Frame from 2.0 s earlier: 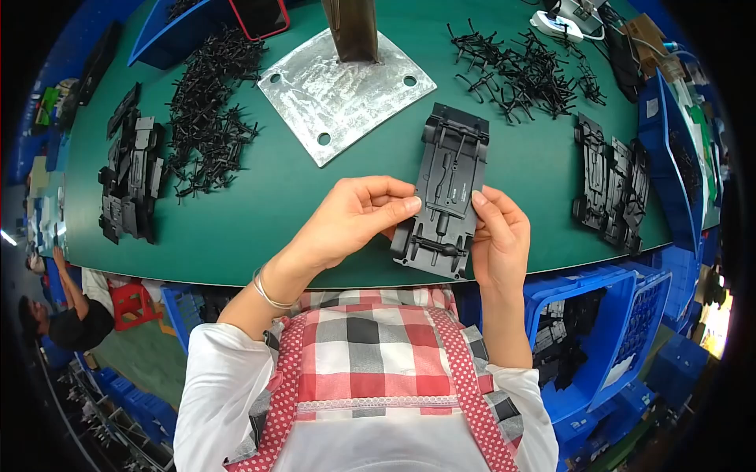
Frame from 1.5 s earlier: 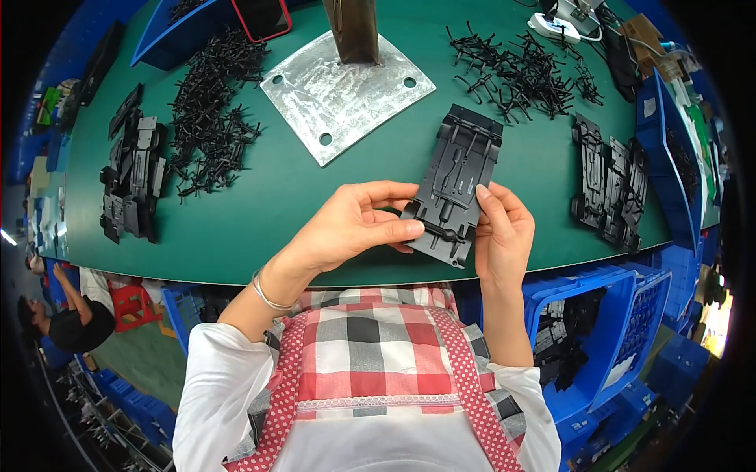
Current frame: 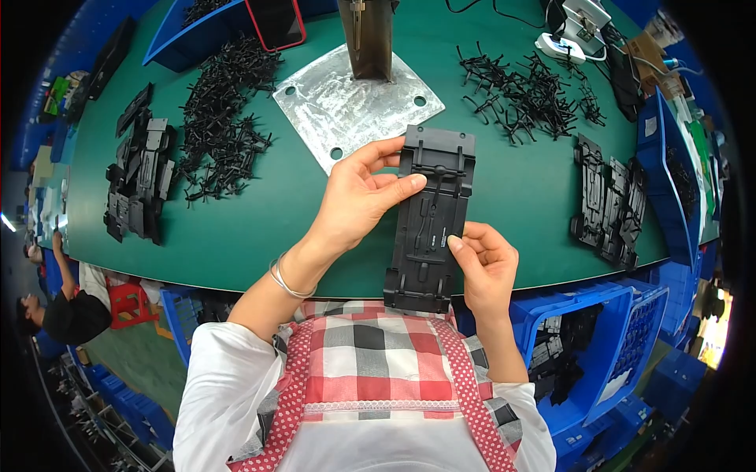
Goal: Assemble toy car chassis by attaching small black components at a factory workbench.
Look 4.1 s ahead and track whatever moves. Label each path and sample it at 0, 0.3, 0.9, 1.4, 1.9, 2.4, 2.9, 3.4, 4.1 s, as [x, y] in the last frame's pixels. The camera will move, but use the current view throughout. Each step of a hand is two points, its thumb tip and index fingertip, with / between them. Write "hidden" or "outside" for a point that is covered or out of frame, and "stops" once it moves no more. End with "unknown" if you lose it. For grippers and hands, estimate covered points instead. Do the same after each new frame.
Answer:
black toy car chassis: [429, 221] [458, 198] [464, 193] [464, 186] [642, 210] [627, 207] [625, 216] [619, 308] [577, 333]
black toy car chassis: [588, 192] [588, 192] [588, 192] [588, 192] [588, 192] [586, 183] [605, 196] hidden hidden
stack of black toy car chassis: [622, 214] [622, 214] [622, 214] [622, 214] [622, 214] [622, 214] [616, 265] [616, 321] [562, 336]
left hand: [423, 181]/[410, 141] [420, 199]/[413, 166] [414, 255]/[419, 242] [419, 248]/[420, 232] [548, 219]/[542, 198] [581, 185]/[574, 183] [610, 204]/[602, 205] [626, 308]/[638, 268] [560, 363]/[579, 341]
right hand: [453, 240]/[452, 227] [477, 221]/[477, 212] [476, 229]/[479, 216] [458, 258]/[481, 205] [652, 241]/[654, 224] [637, 215]/[630, 221] [630, 223]/[621, 212] [617, 334]/[617, 295] [574, 352]/[573, 338]

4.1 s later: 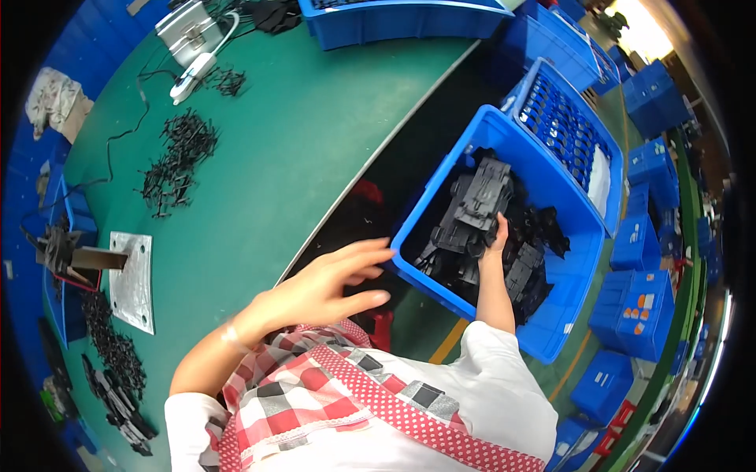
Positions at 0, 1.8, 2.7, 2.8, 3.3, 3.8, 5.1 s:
black toy car chassis: hidden [201, 356] [215, 287] [218, 286] [190, 328] [183, 338] [188, 366]
small black plastic axle component: hidden hidden hidden hidden [113, 318] [116, 358] [165, 354]
left hand: [382, 301]/[393, 252] [195, 374]/[167, 329] [164, 244]/[160, 238] [144, 284]/[140, 280] [114, 318]/[111, 320] [121, 372]/[117, 360] [168, 363]/[157, 355]
right hand: [500, 213]/[487, 205] [191, 331]/[187, 328] [210, 275]/[206, 254] [214, 278]/[212, 255] [186, 322]/[181, 305] [180, 334]/[172, 315] [180, 358]/[174, 326]

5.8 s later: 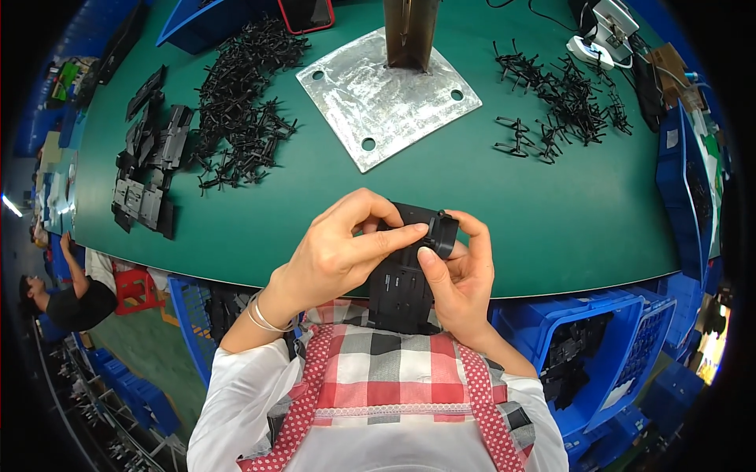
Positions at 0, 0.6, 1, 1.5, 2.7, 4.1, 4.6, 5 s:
black toy car chassis: [408, 269] [406, 268] [406, 270] [409, 270] [404, 269] [428, 216] [386, 203] [379, 190]
left hand: [394, 243]/[419, 229] [410, 245]/[416, 222] [412, 244]/[415, 222] [402, 241]/[415, 222] [379, 244]/[393, 215] [431, 229]/[430, 169] [390, 140]/[404, 128] [369, 113]/[391, 124]
right hand: [425, 253]/[447, 212] [424, 253]/[442, 209] [425, 256]/[442, 217] [427, 247]/[451, 216] [426, 246]/[434, 226] [459, 195]/[456, 170] [454, 156]/[459, 134] [430, 137]/[424, 123]

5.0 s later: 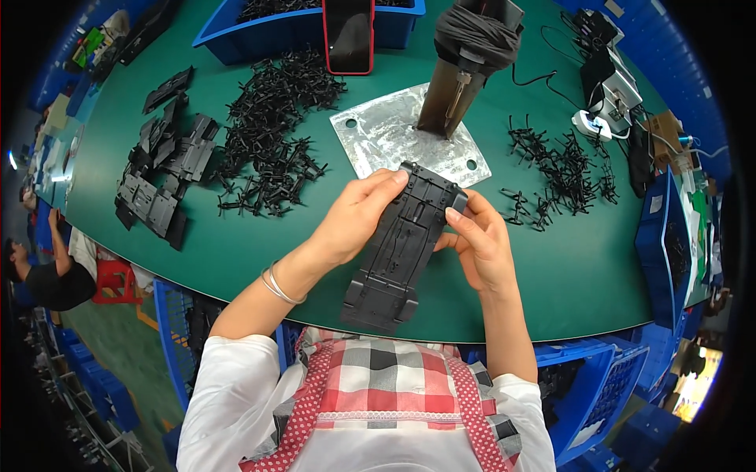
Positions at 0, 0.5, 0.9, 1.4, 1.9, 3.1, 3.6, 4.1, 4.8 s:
black toy car chassis: [402, 245] [429, 219] [420, 212] [420, 209] [422, 211] [421, 213] [428, 211] [441, 216] [442, 217]
left hand: [405, 178]/[419, 188] [409, 141]/[422, 150] [396, 130]/[409, 139] [395, 121]/[407, 134] [398, 118]/[409, 133] [397, 117]/[408, 124] [404, 128]/[413, 136] [428, 132]/[440, 142] [433, 125]/[445, 139]
right hand: [452, 208]/[446, 192] [468, 165]/[456, 158] [458, 149]/[445, 147] [458, 143]/[447, 141] [463, 143]/[455, 140] [465, 133]/[466, 152] [471, 149]/[458, 150] [490, 160]/[478, 154] [496, 154]/[487, 154]

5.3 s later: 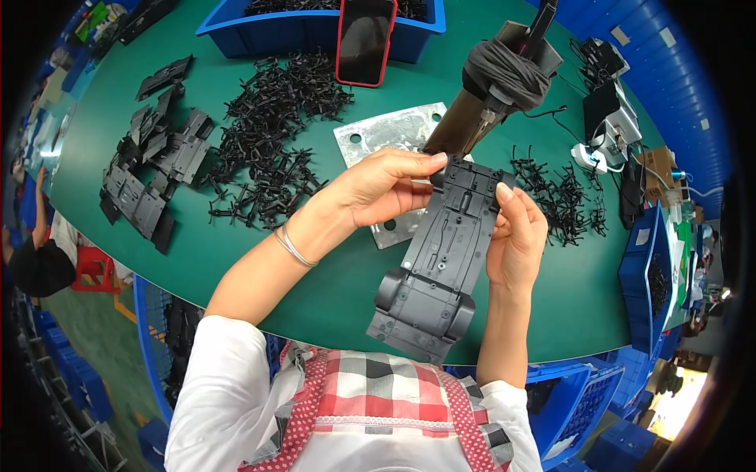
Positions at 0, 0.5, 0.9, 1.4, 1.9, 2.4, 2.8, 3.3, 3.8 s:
black toy car chassis: [443, 251] [447, 252] [453, 253] [440, 243] [448, 228] [446, 224] [446, 226] stops
left hand: [443, 153]/[452, 166] [442, 152]/[452, 162] [444, 152]/[452, 163] [444, 152]/[446, 166] [451, 136]/[451, 149] [444, 135]/[452, 141] [445, 133]/[452, 142] [444, 134]/[450, 144] [441, 138]/[447, 146]
right hand: [501, 187]/[496, 187] [505, 182]/[499, 185] [511, 177]/[501, 182] [498, 185]/[493, 185] [507, 169]/[505, 171] [512, 163]/[506, 165] [512, 164]/[506, 165] [510, 159]/[505, 159] [509, 167]/[499, 168]

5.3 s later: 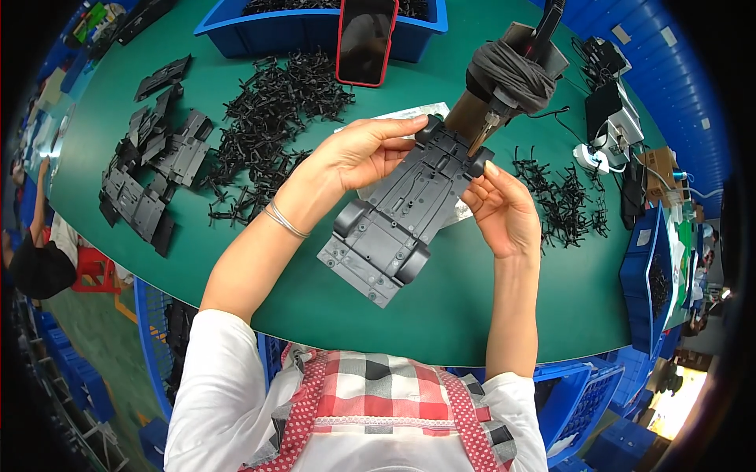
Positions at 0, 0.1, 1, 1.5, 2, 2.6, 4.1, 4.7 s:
black toy car chassis: [409, 205] [408, 205] [405, 194] [403, 192] [405, 191] [406, 192] [405, 252] [547, 319]
left hand: [422, 116]/[426, 123] [422, 115]/[427, 122] [428, 118]/[431, 128] [434, 109]/[431, 115] [440, 105]/[432, 112] [439, 106]/[432, 112] [379, 254]/[379, 238] [503, 349]/[522, 333]

